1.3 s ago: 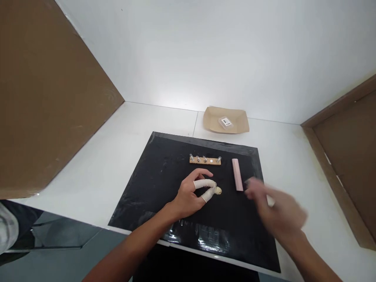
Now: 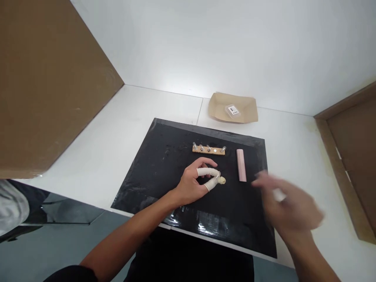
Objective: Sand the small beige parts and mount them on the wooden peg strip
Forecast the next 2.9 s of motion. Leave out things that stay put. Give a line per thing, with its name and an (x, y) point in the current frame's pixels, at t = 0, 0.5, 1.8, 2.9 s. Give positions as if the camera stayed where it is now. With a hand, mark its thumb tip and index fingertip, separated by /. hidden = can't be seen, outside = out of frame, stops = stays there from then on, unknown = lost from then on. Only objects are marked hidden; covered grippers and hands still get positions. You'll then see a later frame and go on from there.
small thin sanding strip: (269, 184) (274, 165) (267, 181) (261, 182)
right hand: (253, 186)/(252, 185) (250, 179)/(250, 179) (251, 186)/(254, 180) (258, 176)/(258, 176)

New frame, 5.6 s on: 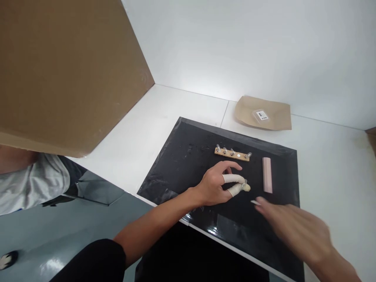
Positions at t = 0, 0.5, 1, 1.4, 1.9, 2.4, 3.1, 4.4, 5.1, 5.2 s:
small beige stand with clear tip: (246, 186) (246, 185) (248, 187) (250, 190) (249, 188) (245, 164) (244, 153) stops
small thin sanding strip: (255, 202) (296, 187) (320, 180) (306, 198) (319, 193) (271, 198) (259, 198) (261, 197) stops
left hand: (243, 184)/(244, 183) (241, 182)/(242, 182) (240, 184)/(245, 183) (241, 186)/(246, 185) (241, 184)/(246, 184) (237, 162)/(239, 162) (234, 153)/(236, 138) (235, 154)/(228, 132) (234, 155)/(231, 133) (234, 154)/(232, 133)
right hand: (292, 194)/(287, 191) (280, 195)/(276, 187) (289, 191)/(280, 189) (287, 198)/(280, 194) (285, 198)/(285, 186) (275, 201)/(271, 195) (261, 203)/(258, 195) (263, 200)/(260, 194) stops

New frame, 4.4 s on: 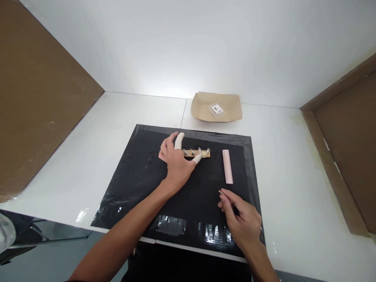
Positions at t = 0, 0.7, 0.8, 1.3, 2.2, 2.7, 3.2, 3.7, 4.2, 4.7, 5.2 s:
small beige stand with clear tip: (208, 151) (208, 151) (208, 151) (208, 151) (208, 151) (208, 150) (210, 153) (206, 179) (197, 178) (198, 182) (197, 179)
left hand: (197, 154)/(185, 134) (197, 154)/(188, 134) (197, 154)/(189, 134) (193, 152)/(197, 139) (199, 156)/(203, 143) (203, 152)/(206, 152) (201, 152)/(205, 154) (202, 177)/(204, 178) (190, 180)/(197, 174) (194, 180)/(191, 175) (188, 179)/(192, 177)

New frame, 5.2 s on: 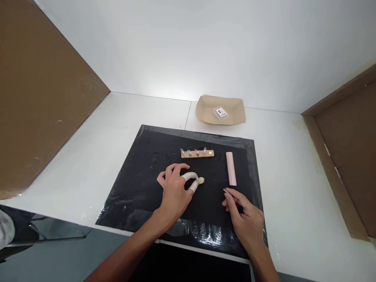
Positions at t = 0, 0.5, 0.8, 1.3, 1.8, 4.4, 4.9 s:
small beige stand with clear tip: (201, 180) (200, 180) (203, 181) (211, 192) (210, 193) (208, 188) (207, 187)
small thin sanding strip: (226, 191) (226, 191) (220, 195) (259, 171) (252, 192) (221, 201) (271, 165)
left hand: (192, 180)/(196, 178) (192, 179)/(197, 175) (194, 179)/(198, 177) (204, 189)/(209, 190) (206, 190)/(209, 192) (202, 185)/(204, 185) (200, 185)/(204, 186)
right hand: (227, 195)/(224, 190) (227, 195)/(224, 190) (222, 199)/(218, 195) (246, 198)/(237, 209) (227, 203)/(234, 205) (224, 223)/(233, 206) (215, 223)/(223, 207)

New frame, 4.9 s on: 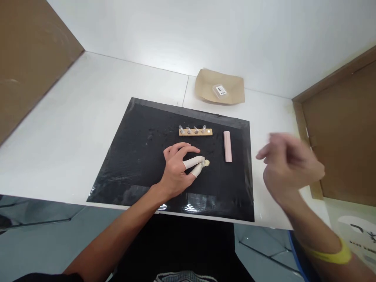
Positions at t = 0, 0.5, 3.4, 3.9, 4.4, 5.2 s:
small thin sanding strip: (272, 138) (220, 167) (201, 200) (204, 186) (207, 174) (214, 161)
right hand: (216, 192)/(222, 179) (216, 186)/(217, 175) (221, 189)/(208, 188) unknown

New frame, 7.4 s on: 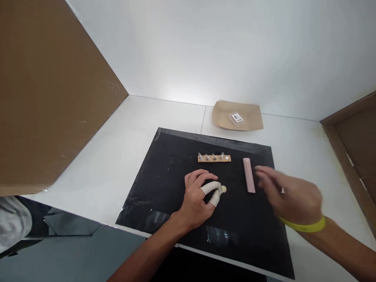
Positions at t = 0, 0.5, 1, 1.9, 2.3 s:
small thin sanding strip: (258, 173) (234, 196) (227, 214) (246, 187) (253, 176)
right hand: (256, 198)/(239, 189) (252, 199)/(238, 193) (250, 204)/(235, 196) unknown

